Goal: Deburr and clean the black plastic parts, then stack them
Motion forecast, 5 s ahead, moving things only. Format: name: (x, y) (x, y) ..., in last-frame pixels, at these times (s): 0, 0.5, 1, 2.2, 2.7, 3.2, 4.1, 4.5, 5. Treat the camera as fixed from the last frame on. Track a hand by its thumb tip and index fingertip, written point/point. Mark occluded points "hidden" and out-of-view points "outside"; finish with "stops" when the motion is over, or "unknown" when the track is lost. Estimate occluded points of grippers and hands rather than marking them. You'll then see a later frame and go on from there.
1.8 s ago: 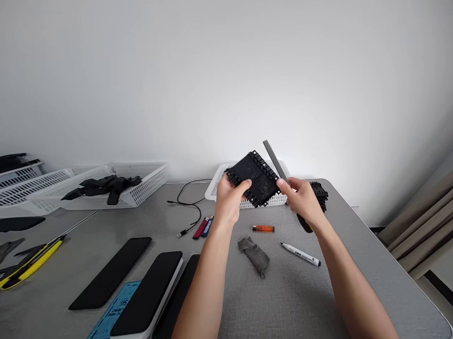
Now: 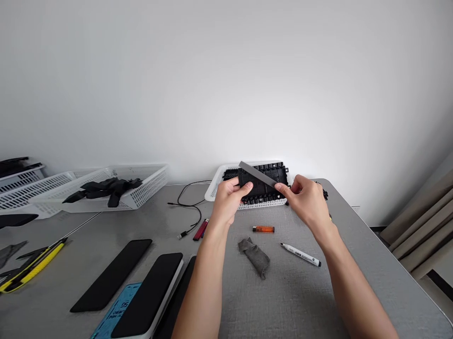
black rectangular plastic part: (262, 184) (260, 184) (260, 184) (262, 186) (266, 189) (266, 187) (269, 184) (261, 193) (260, 195)
flat metal file with black and yellow handle: (281, 187) (294, 182) (296, 181) (288, 184) (283, 189) (287, 185) (301, 182) (292, 182) (275, 194)
left hand: (257, 184)/(253, 185) (257, 183)/(252, 186) (256, 184)/(248, 190) (257, 187)/(254, 189) (260, 188)/(259, 188) (260, 186)/(255, 190) (265, 191)/(257, 183) (264, 186)/(262, 181) (262, 186)/(259, 179)
right hand: (278, 184)/(298, 197) (287, 179)/(308, 193) (290, 177)/(311, 191) (283, 183)/(305, 194) (278, 186)/(301, 199) (285, 181)/(306, 193) (283, 180)/(293, 184) (279, 180)/(283, 189) (271, 187)/(283, 200)

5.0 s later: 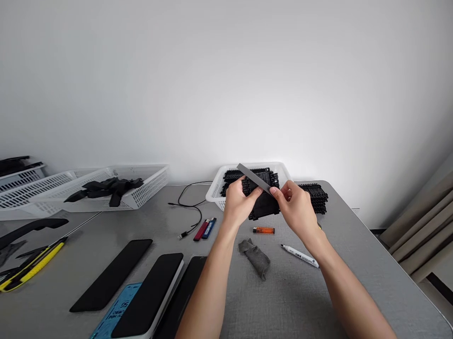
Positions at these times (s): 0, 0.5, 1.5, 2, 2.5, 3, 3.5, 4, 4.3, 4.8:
black rectangular plastic part: (261, 196) (259, 193) (255, 192) (251, 183) (266, 182) (265, 177) (260, 169) (259, 169) (257, 169) (252, 167)
flat metal file with black and yellow handle: (276, 195) (279, 195) (288, 187) (291, 190) (303, 185) (302, 178) (280, 194) (283, 192) stops
left hand: (264, 186)/(260, 180) (260, 186)/(257, 181) (255, 185)/(251, 181) (259, 183)/(251, 181) (257, 178)/(256, 180) (259, 178)/(255, 172) (252, 181)/(250, 166) (250, 183)/(247, 166) (250, 183)/(247, 166) (247, 182)/(242, 165)
right hand: (272, 188)/(284, 201) (273, 188)/(284, 202) (283, 182)/(293, 196) (288, 173)/(282, 188) (285, 180)/(288, 179) (286, 177)/(287, 175) (273, 190)/(292, 202) stops

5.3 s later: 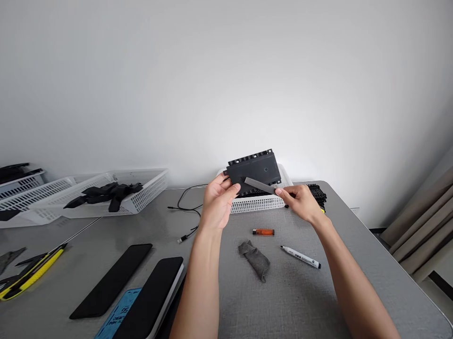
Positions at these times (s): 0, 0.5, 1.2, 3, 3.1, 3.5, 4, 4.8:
black rectangular plastic part: (253, 173) (249, 180) (247, 182) (271, 205) (271, 208) (270, 203) (255, 192) (255, 193)
flat metal file with black and yellow handle: (283, 193) (296, 191) (300, 192) (283, 204) (285, 203) (292, 194) (294, 193) (296, 198)
left hand: (246, 184)/(240, 171) (243, 179)/(234, 172) (241, 180)/(231, 174) (273, 200)/(272, 169) (272, 202)/(267, 172) (264, 196)/(260, 190) (244, 193)/(234, 183) (240, 194)/(229, 186)
right hand: (276, 189)/(296, 200) (286, 187)/(308, 199) (288, 188)/(306, 200) (265, 201)/(267, 202) (264, 202)/(265, 201) (276, 182)/(270, 194) (283, 188)/(304, 205) (281, 192)/(301, 209)

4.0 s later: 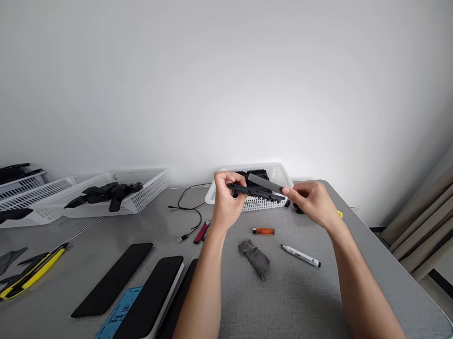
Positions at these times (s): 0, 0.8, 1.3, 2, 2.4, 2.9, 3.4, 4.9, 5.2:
left hand: (242, 193)/(232, 183) (239, 194)/(227, 186) (239, 195)/(226, 186) (237, 195)/(224, 187) (237, 195)/(223, 187) (237, 193)/(232, 184) (246, 194)/(256, 199) (249, 190)/(246, 183) (251, 191)/(246, 184)
right hand: (282, 188)/(303, 204) (279, 192)/(299, 208) (277, 193)/(296, 210) (278, 195)/(300, 209) (277, 195)/(300, 209) (286, 181)/(287, 197) (278, 186)/(278, 178) (278, 188)/(299, 202) (278, 189)/(299, 202)

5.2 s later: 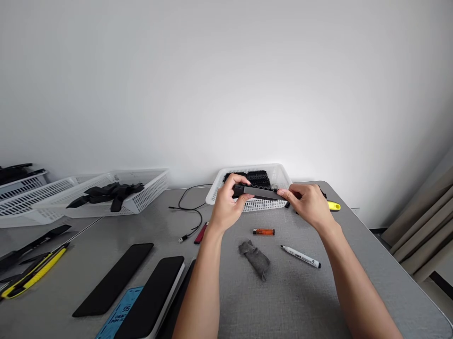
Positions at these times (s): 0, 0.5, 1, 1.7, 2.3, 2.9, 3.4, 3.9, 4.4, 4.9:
black rectangular plastic part: (257, 191) (254, 192) (252, 192) (249, 189) (243, 188) (244, 189) (253, 195) (258, 186) (266, 177) (256, 181)
flat metal file with black and yellow handle: (290, 198) (292, 197) (302, 196) (299, 190) (314, 241) (307, 235) stops
left hand: (251, 192)/(247, 185) (250, 191)/(245, 185) (250, 189)/(244, 182) (245, 180)/(235, 179) (241, 182)/(231, 181) (236, 182)/(231, 180) (245, 183)/(240, 176) (258, 193)/(260, 188) (265, 203)/(257, 168) (247, 182)/(242, 172)
right hand: (278, 190)/(300, 203) (279, 189)/(301, 203) (288, 187)/(310, 199) (291, 190)/(294, 188) (305, 236)/(305, 237) (299, 231)/(296, 229) (280, 213)/(277, 208) (278, 174)/(273, 175) (284, 178)/(287, 170) (279, 181)/(279, 173)

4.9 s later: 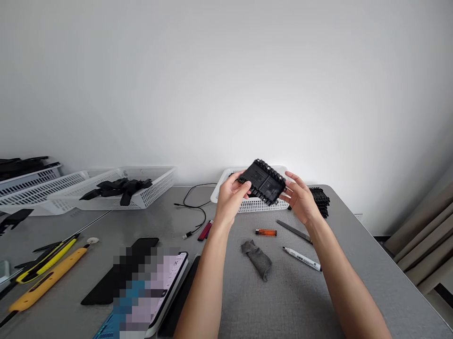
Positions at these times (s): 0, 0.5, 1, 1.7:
black rectangular plastic part: (262, 182) (258, 191) (257, 190) (248, 186)
left hand: (253, 182)/(248, 172) (250, 176)/(252, 171) (251, 177)/(250, 169) (242, 172)/(255, 178)
right hand: (284, 183)/(284, 175) (268, 194)/(271, 188) (267, 193)/(269, 186) (264, 193)/(264, 207)

